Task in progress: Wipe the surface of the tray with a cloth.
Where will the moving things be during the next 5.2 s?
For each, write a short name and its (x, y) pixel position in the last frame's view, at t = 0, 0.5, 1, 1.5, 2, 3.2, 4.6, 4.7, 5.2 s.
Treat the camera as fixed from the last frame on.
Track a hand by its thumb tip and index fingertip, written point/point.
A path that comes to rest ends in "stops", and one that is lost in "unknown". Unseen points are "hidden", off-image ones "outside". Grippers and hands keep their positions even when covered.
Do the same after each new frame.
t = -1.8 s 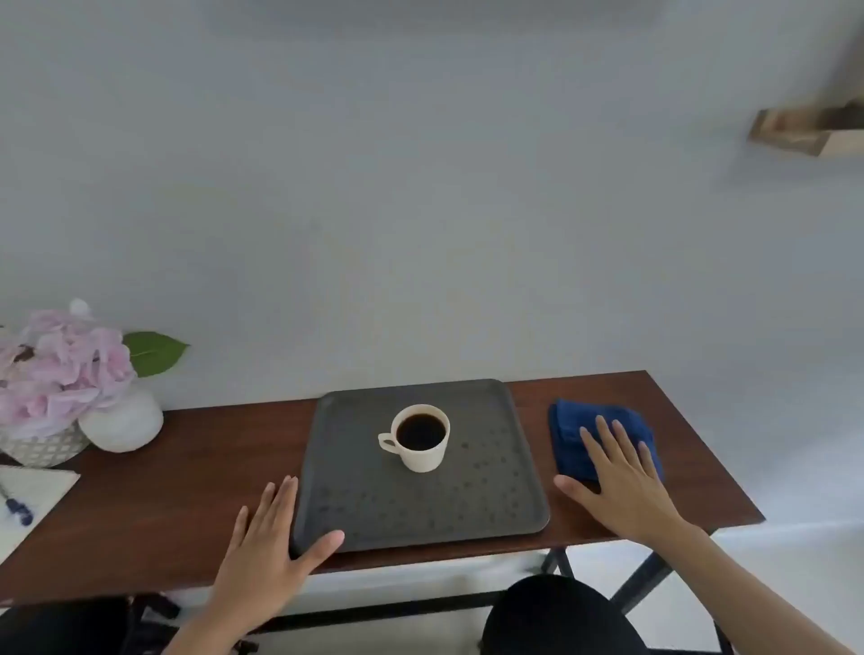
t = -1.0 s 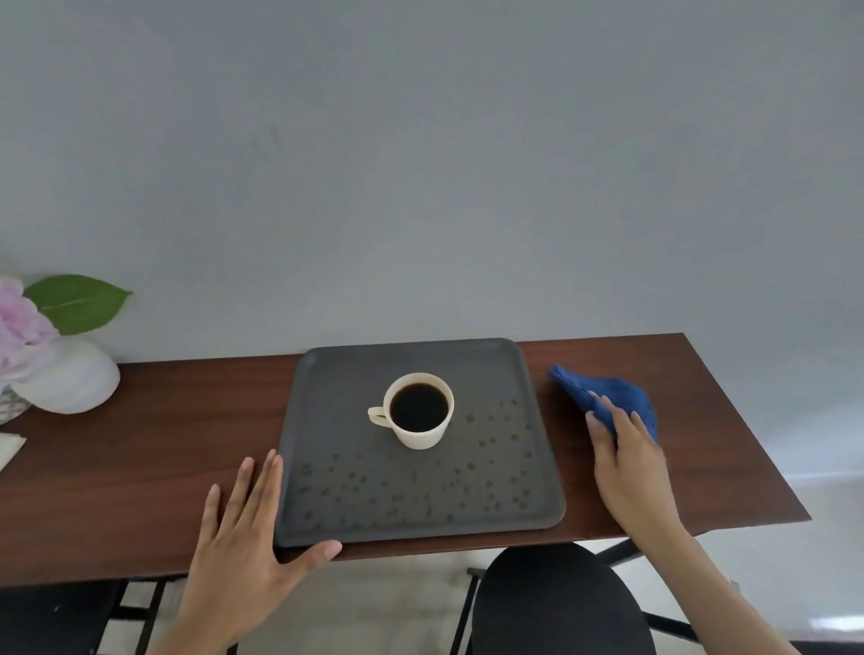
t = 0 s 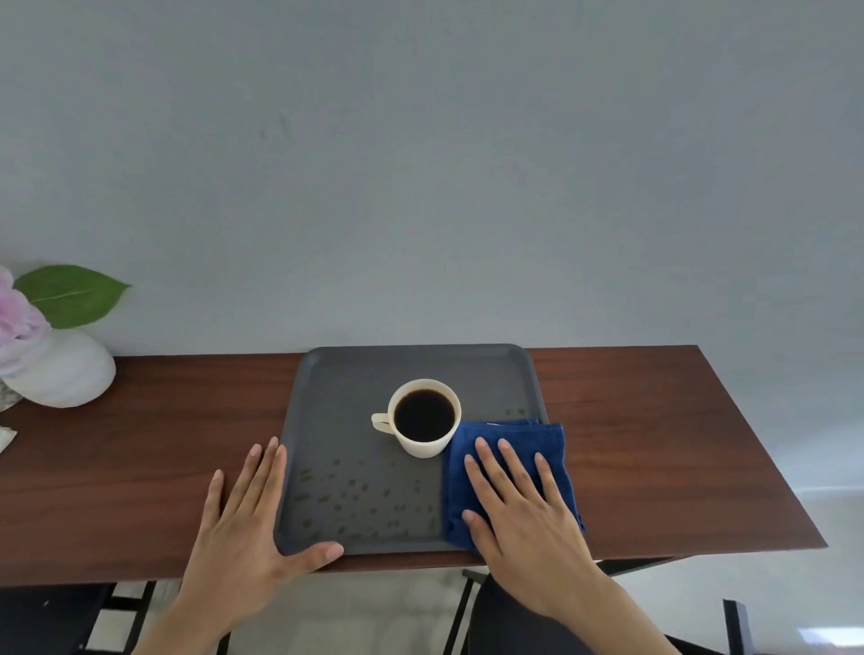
blue cloth: (510, 481) (500, 411) (495, 392) (516, 494) (513, 523) (501, 401) (496, 380) (498, 385) (513, 488)
right hand: (468, 511)/(471, 457) (466, 433)/(465, 388) (466, 415)/(462, 374) (482, 535)/(473, 486) (481, 563)/(482, 520) (466, 418)/(467, 377) (462, 399)/(462, 361) (464, 408)/(464, 368) (474, 515)/(474, 459)

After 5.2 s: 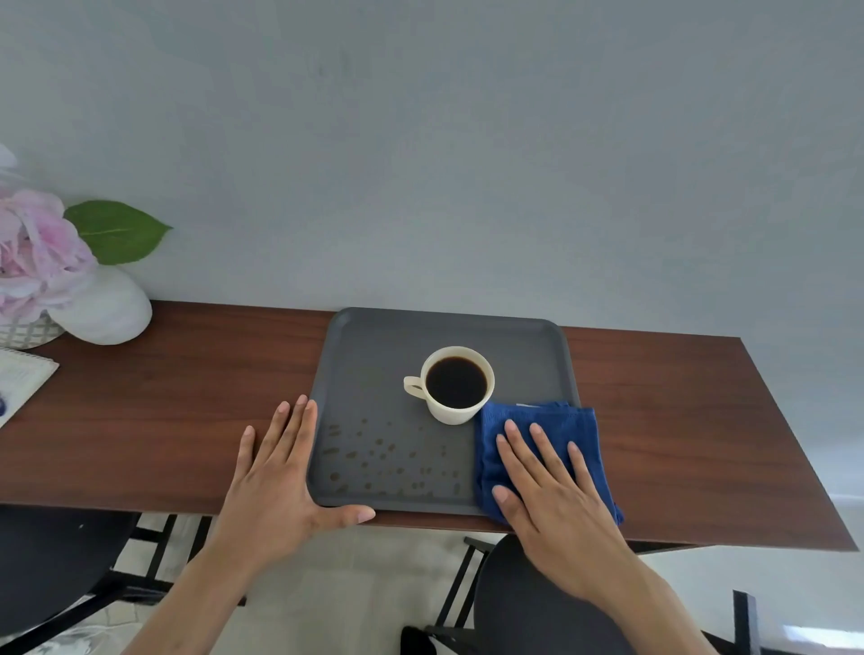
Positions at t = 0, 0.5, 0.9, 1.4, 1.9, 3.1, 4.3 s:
blue cloth: (543, 462) (505, 486) (436, 484) (424, 483) (379, 476) (506, 490) (364, 440)
left hand: (372, 506)/(304, 396) (370, 507)/(304, 399) (358, 516)/(299, 398) (317, 356)/(330, 325) stops
right hand: (501, 484)/(503, 430) (454, 512)/(465, 465) (380, 511)/(394, 461) (364, 504)/(387, 461) (310, 498)/(335, 452) (451, 513)/(469, 469) (301, 448)/(325, 413)

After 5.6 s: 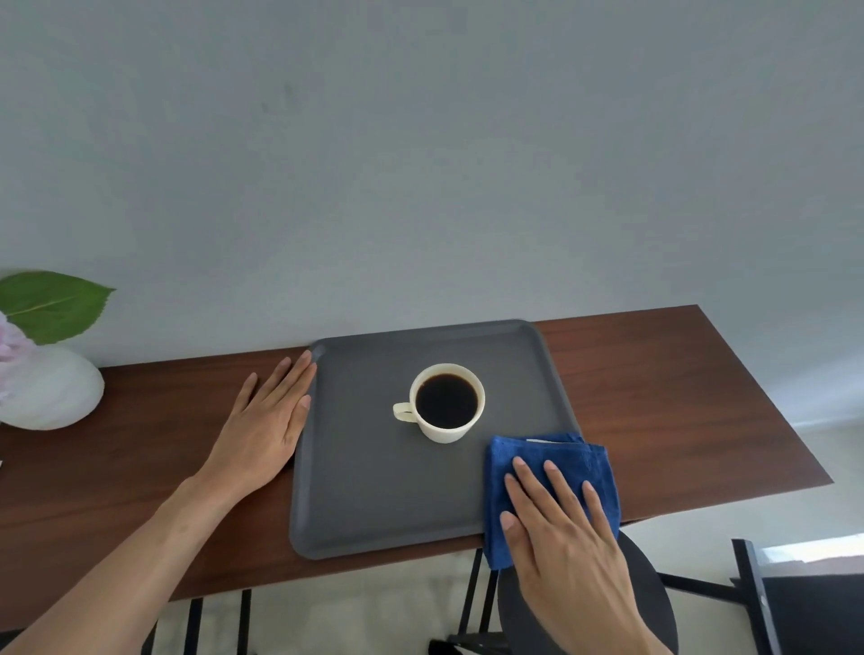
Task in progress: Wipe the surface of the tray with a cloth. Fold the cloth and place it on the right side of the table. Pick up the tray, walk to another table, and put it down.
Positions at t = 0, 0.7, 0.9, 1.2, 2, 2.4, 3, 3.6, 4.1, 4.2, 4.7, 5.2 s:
blue cloth: (551, 494) (521, 373) (517, 365) (530, 393) (550, 468) (553, 466) (541, 462) (676, 411) (680, 412) (680, 413) (701, 413) (701, 413)
left hand: (304, 398)/(310, 363) (304, 398)/(309, 363) (303, 400)/(309, 365) (302, 399)/(309, 363) (311, 415)/(308, 421) (552, 476)/(513, 421) (532, 480)/(506, 423) (642, 437)/(623, 380) (662, 417)/(621, 373) (671, 418)/(624, 372) (355, 478)/(311, 440) (344, 469)/(289, 434)
right hand: (511, 516)/(511, 483) (487, 388)/(482, 352) (483, 379)/(479, 344) (496, 413)/(489, 373) (597, 458)/(597, 419) (587, 454)/(588, 421) (585, 500)/(586, 454) (709, 427)/(718, 386) (728, 411)/(716, 369) (719, 408)/(712, 370) (543, 430)/(560, 384) (544, 432)/(569, 386)

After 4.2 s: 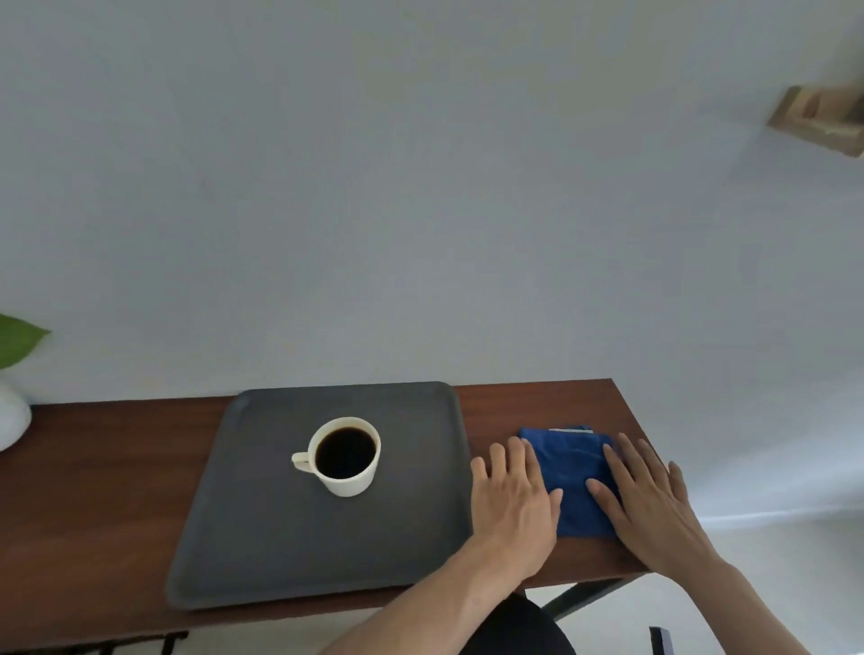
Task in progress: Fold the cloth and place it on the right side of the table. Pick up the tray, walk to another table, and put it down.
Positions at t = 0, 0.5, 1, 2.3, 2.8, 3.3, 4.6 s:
blue cloth: (572, 481) (590, 481) (590, 481) (590, 481) (590, 481) (590, 481) hidden
gray tray: (335, 492) (335, 492) (340, 490) (403, 549) outside outside outside
white cup of coffee: (344, 455) (344, 455) (344, 455) (420, 512) outside outside outside
left hand: (556, 483)/(520, 437) (225, 520)/(197, 482) (231, 516)/(191, 479) (294, 546)/(268, 462) outside/(504, 541) outside outside
right hand: (603, 477)/(611, 441) (430, 487)/(460, 445) (434, 490)/(471, 448) (518, 601)/(587, 548) outside unknown

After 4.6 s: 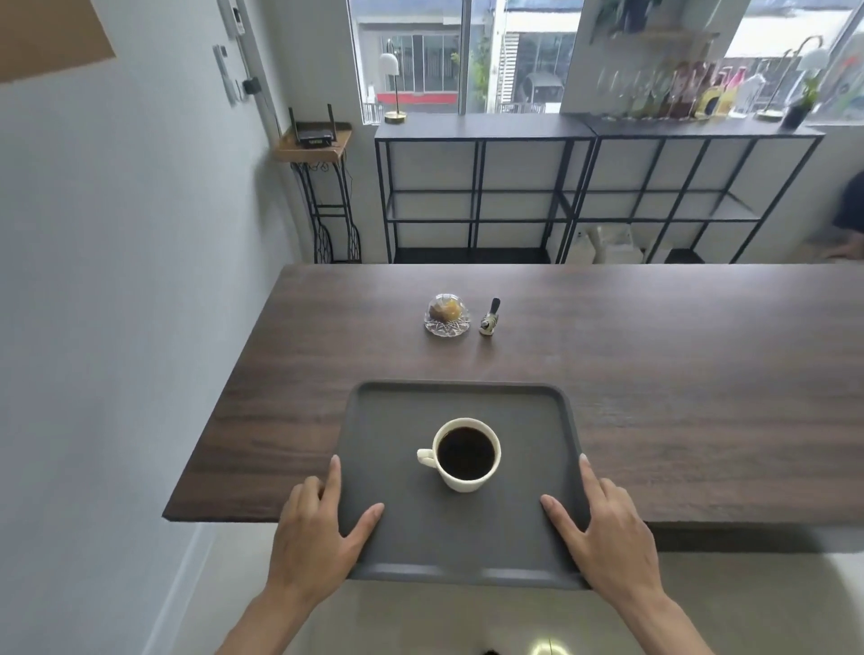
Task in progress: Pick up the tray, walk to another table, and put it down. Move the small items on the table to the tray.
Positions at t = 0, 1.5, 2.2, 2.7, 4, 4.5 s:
gray tray: (462, 481) (467, 418) (468, 417) (468, 416) (468, 409) (468, 409)
white cup of coffee: (466, 454) (471, 388) (472, 387) (472, 387) (472, 377) (473, 378)
left hand: (376, 503)/(332, 462) (405, 418)/(365, 396) (404, 415)/(367, 394) (404, 414)/(366, 391) (440, 387)/(444, 372) (374, 401)/(365, 394)
right hand: (548, 497)/(583, 459) (539, 412)/(566, 389) (540, 411)/(564, 388) (539, 410)/(564, 387) (480, 389)/(493, 357) (563, 402)/(573, 395)

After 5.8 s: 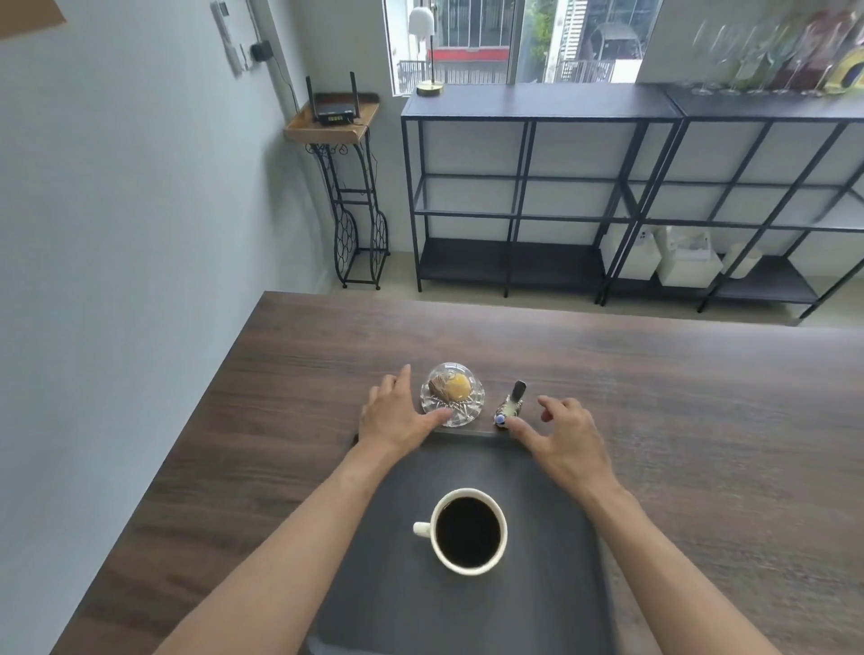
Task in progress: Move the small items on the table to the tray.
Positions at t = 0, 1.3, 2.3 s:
domed glass dish with yellow contents: (452, 393) (363, 371) (232, 400)
small bird figurine: (509, 406) (431, 372) (278, 406)
left hand: (453, 409)/(404, 364) (381, 394)/(347, 357) (248, 422)/(211, 378)
right hand: (508, 420)/(537, 404) (424, 355)/(432, 381) (266, 390)/(280, 398)

